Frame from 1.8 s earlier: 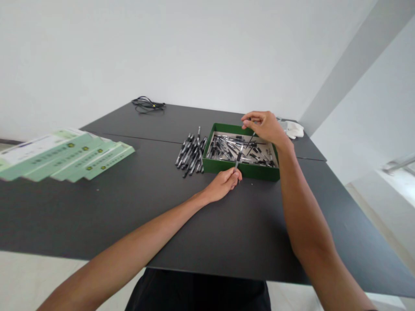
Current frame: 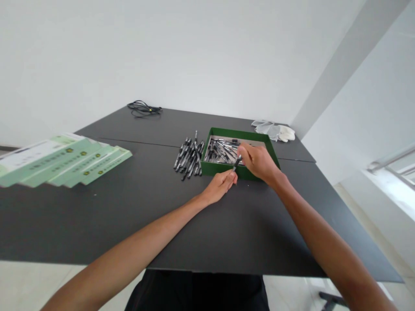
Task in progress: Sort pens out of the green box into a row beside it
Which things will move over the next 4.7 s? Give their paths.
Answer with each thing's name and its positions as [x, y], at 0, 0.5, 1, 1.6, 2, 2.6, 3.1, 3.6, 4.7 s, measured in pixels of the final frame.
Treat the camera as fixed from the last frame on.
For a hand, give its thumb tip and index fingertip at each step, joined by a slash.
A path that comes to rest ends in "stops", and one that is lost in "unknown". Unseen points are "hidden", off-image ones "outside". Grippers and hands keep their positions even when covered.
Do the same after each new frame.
clear pen with black grip: [237, 163] [245, 178] [246, 179] [224, 162] [182, 130] [183, 151] [184, 149] hidden hidden
left hand: [235, 174]/[235, 185] [243, 186]/[236, 194] [241, 183]/[235, 197] [222, 166]/[224, 171] [182, 141]/[183, 139] [188, 154]/[186, 158] [185, 152]/[186, 152] [239, 194]/[243, 196] [260, 221]/[264, 229]
right hand: [240, 150]/[239, 159] [256, 167]/[250, 174] [253, 171]/[249, 174] [240, 181]/[236, 179] [238, 182]/[233, 182] [237, 184]/[232, 186] [239, 184]/[233, 187] [261, 150]/[254, 146] [244, 155]/[241, 156]

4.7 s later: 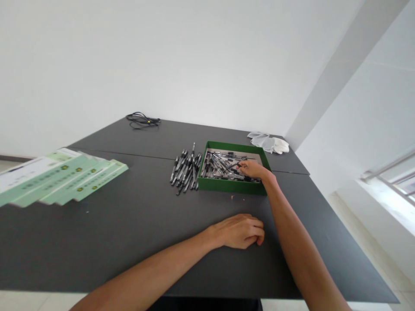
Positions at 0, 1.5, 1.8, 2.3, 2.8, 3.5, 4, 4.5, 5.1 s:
right hand: [240, 168]/[238, 169] [241, 162]/[237, 163] [245, 163]/[241, 160] [247, 166]/[243, 164] [247, 164]/[244, 159] [244, 163]/[236, 162] [247, 161]/[251, 159] [247, 165]/[249, 161] [238, 171]/[236, 163]

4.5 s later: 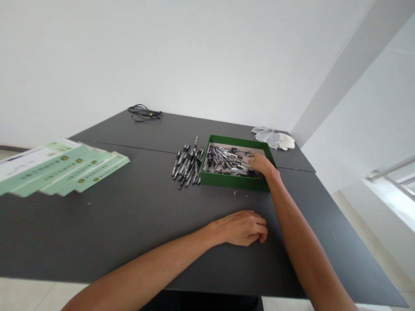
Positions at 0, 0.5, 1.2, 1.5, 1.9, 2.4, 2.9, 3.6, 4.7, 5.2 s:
clear pen barrel with black grip: hidden hidden hidden [244, 161] [246, 158] [251, 159] [258, 153] [249, 183] [252, 186] [252, 187]
left hand: [259, 236]/[262, 244] [259, 236]/[262, 244] [259, 235]/[262, 244] [259, 235]/[262, 244] [259, 235]/[261, 244] [259, 235]/[261, 245] [252, 199]/[256, 196] [250, 194]/[252, 201] [250, 205]/[247, 205] [250, 205]/[248, 205]
right hand: [250, 161]/[252, 156] [241, 167]/[239, 158] [236, 172]/[233, 166] [239, 166]/[236, 162] [243, 162]/[239, 160] [244, 152]/[242, 157] [258, 136]/[255, 148] [235, 157]/[230, 157] [237, 166]/[225, 163] [234, 165]/[230, 169]

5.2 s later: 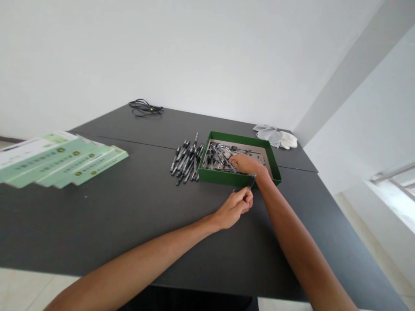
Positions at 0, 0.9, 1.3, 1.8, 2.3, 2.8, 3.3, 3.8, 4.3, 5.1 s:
clear pen barrel with black grip: [252, 185] [251, 185] [252, 185] [240, 178] [241, 178] [240, 177] [235, 171] [254, 188] stops
thin clear pen part: hidden hidden hidden [238, 150] [241, 151] [245, 145] [255, 149] hidden hidden hidden
left hand: [249, 204]/[246, 204] [249, 205]/[246, 204] [250, 205]/[247, 204] [243, 187]/[240, 195] [242, 185]/[241, 195] [241, 185]/[240, 195] [237, 178]/[235, 190] [252, 195]/[241, 205] stops
right hand: [234, 163]/[230, 166] [232, 169]/[230, 168] [229, 165]/[224, 160] [238, 148]/[233, 144] [239, 144]/[234, 147] [247, 141]/[247, 144] [256, 144]/[255, 149] [246, 157]/[244, 161] [239, 160]/[237, 163] [243, 170]/[240, 170]

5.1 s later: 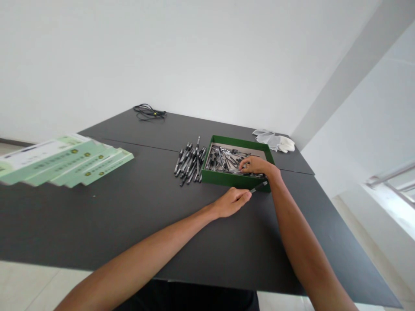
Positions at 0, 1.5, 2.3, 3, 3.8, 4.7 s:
clear pen barrel with black grip: [255, 188] [239, 171] [240, 170] [241, 172] [243, 172] [243, 174]
small black pen cap: hidden [262, 150] [275, 162] [281, 167] [284, 171] [284, 171]
left hand: [252, 194]/[242, 205] [239, 177]/[237, 189] [240, 179]/[239, 189] [241, 180]/[240, 191] stops
right hand: [243, 172]/[241, 172] [250, 149]/[247, 151] [275, 141]/[273, 146] [279, 165]/[278, 165] [300, 153]/[292, 153] [256, 171]/[254, 168]

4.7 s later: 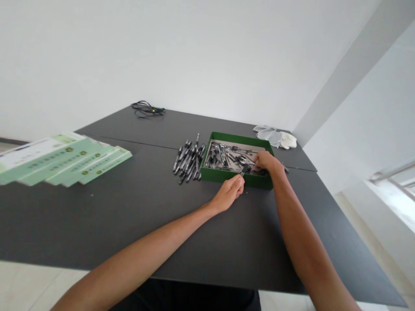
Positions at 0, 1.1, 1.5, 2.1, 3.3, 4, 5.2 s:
thin black ink refill: [249, 159] [265, 137] [258, 142] [254, 150] [244, 164] hidden hidden
right hand: [257, 168]/[255, 165] [281, 117]/[274, 126] [270, 122]/[264, 131] [262, 130]/[259, 138] [250, 163]/[239, 160] [286, 160]/[287, 158] [284, 135]/[283, 134]

